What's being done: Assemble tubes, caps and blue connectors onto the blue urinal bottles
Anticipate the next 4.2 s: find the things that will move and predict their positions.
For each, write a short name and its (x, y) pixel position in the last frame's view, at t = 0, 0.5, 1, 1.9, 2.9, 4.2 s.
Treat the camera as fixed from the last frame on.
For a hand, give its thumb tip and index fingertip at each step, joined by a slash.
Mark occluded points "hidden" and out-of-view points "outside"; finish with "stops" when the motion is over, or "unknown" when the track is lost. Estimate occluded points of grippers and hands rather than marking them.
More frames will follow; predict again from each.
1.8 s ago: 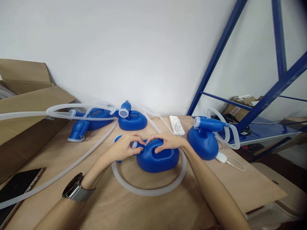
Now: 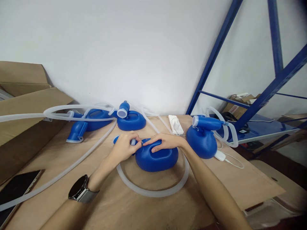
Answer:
blue funnel connector with handle: (117, 140) (117, 140) (117, 140) hidden (120, 124) (97, 125)
translucent white tube: (152, 194) (148, 189) (147, 175) (148, 172) (145, 177) (138, 176)
white tube cap: (133, 142) (133, 141) (134, 134) stops
left hand: (140, 142)/(139, 145) (142, 141)/(143, 139) (122, 142)/(124, 136) unknown
right hand: (152, 153)/(141, 145) (151, 153)/(141, 145) (149, 144)/(143, 135) (165, 136)/(162, 133) (169, 120)/(161, 115) (151, 127)/(149, 127)

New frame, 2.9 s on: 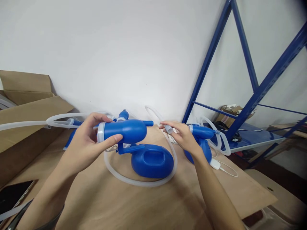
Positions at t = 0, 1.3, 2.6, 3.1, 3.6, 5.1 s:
blue funnel connector with handle: (125, 132) (106, 133) (111, 135) (112, 137) (115, 139) hidden
translucent white tube: (144, 184) (137, 182) (139, 178) (140, 177) (140, 177) (139, 180)
left hand: (121, 135)/(110, 122) (100, 146)/(107, 129) (108, 126)/(103, 124) (109, 126)/(104, 128) (109, 129)/(107, 131) unknown
right hand: (165, 128)/(159, 124) (150, 135)/(148, 135) (139, 139)/(140, 133) (139, 141)/(140, 134) (138, 144)/(138, 134) (139, 128)/(138, 138)

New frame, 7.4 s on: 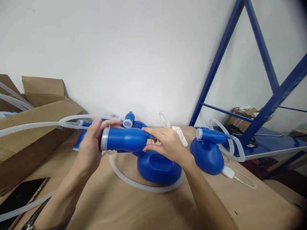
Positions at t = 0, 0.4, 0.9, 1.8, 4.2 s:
blue urinal bottle: (159, 168) (159, 168) (159, 168) (161, 166) (162, 132)
blue funnel connector with handle: (127, 139) (126, 151) (129, 150) (145, 152) (170, 128)
translucent white tube: (149, 189) (148, 190) (147, 190) (154, 118) (154, 118)
left hand: (107, 114)/(120, 125) (117, 122)/(127, 133) (118, 124)/(127, 133) (150, 148)/(149, 142) unknown
right hand: (141, 150)/(141, 128) (132, 173)/(129, 135) (136, 167)/(131, 134) (164, 160)/(166, 154) (164, 127)/(173, 122)

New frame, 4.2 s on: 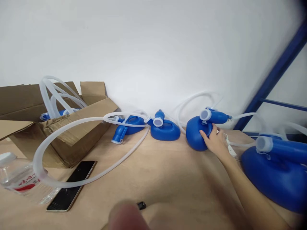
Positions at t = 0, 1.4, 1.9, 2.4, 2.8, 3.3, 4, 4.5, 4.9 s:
blue urinal bottle: (198, 134) (222, 159) stops
blue urinal bottle: (166, 131) (166, 131) (165, 134) (175, 163) (179, 163) (179, 162) (180, 164) stops
blue funnel connector with handle: (159, 118) (159, 118) (159, 120) (169, 144) (171, 142) (173, 141) (174, 143) stops
translucent white tube: (116, 114) (116, 114) (116, 114) (99, 140) (104, 136) (105, 136) (98, 154) (111, 163) (111, 163)
translucent lid with tab: (158, 122) (158, 122) (158, 125) (169, 153) (170, 152) (173, 150) (175, 153) stops
right hand: (202, 129)/(213, 124) (175, 135)/(177, 123) (160, 139)/(163, 120) (173, 172)/(170, 134) (174, 169)/(172, 132) (174, 167)/(172, 136) (177, 170)/(173, 137) (175, 160)/(173, 136) (174, 158)/(173, 139)

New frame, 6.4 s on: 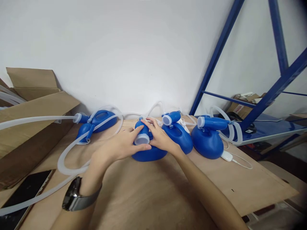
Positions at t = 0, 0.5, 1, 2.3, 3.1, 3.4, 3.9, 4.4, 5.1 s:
blue funnel connector with handle: (142, 132) (141, 129) (139, 130) (132, 120) (138, 117) (141, 115) (141, 116) (137, 120) (147, 112)
translucent lid with tab: (142, 139) (141, 136) (136, 136) (118, 113) (113, 120) (91, 117) (123, 159) stops
white gasket ring: hidden hidden hidden hidden (125, 111) (130, 109) (133, 112) (128, 117) (117, 145)
left hand: (151, 147)/(145, 127) (142, 140)/(142, 126) (143, 140)/(140, 126) (121, 106)/(124, 108) (115, 113)/(112, 118) (93, 108)/(89, 115) (119, 150)/(123, 141) (132, 122)/(126, 126) (119, 149)/(112, 151)
right hand: (144, 141)/(140, 120) (140, 142)/(141, 120) (137, 145)/(142, 120) (133, 128)/(134, 111) (137, 127)/(140, 109) (141, 124)/(144, 107) (141, 126)/(142, 107) (139, 129)/(137, 111) (142, 123)/(146, 104)

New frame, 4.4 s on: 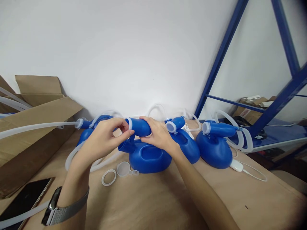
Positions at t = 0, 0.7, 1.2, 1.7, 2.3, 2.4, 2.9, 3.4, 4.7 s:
blue funnel connector with handle: (139, 127) (150, 118) (171, 102) (157, 107) (157, 108) (154, 109) (131, 121) (120, 121) (125, 120)
translucent white tube: (69, 161) (69, 161) (69, 161) (69, 161) (69, 161) (69, 161) (69, 161) (102, 163) (106, 159)
white gasket ring: (130, 125) (118, 154) (122, 188) stops
left hand: (134, 130)/(127, 133) (120, 158)/(113, 160) (141, 139)/(137, 139) (141, 126)/(139, 128) (149, 132)/(148, 140) (151, 132)/(149, 140) (130, 123)/(123, 99) (109, 112)/(108, 102) (115, 110)/(110, 106)
right hand: (141, 136)/(138, 117) (144, 130)/(149, 110) (167, 110)/(158, 107) (149, 124)/(147, 114) (162, 112)/(146, 114) (160, 113)/(146, 112) (142, 131)/(135, 113) (136, 134)/(134, 122) (149, 123)/(142, 113)

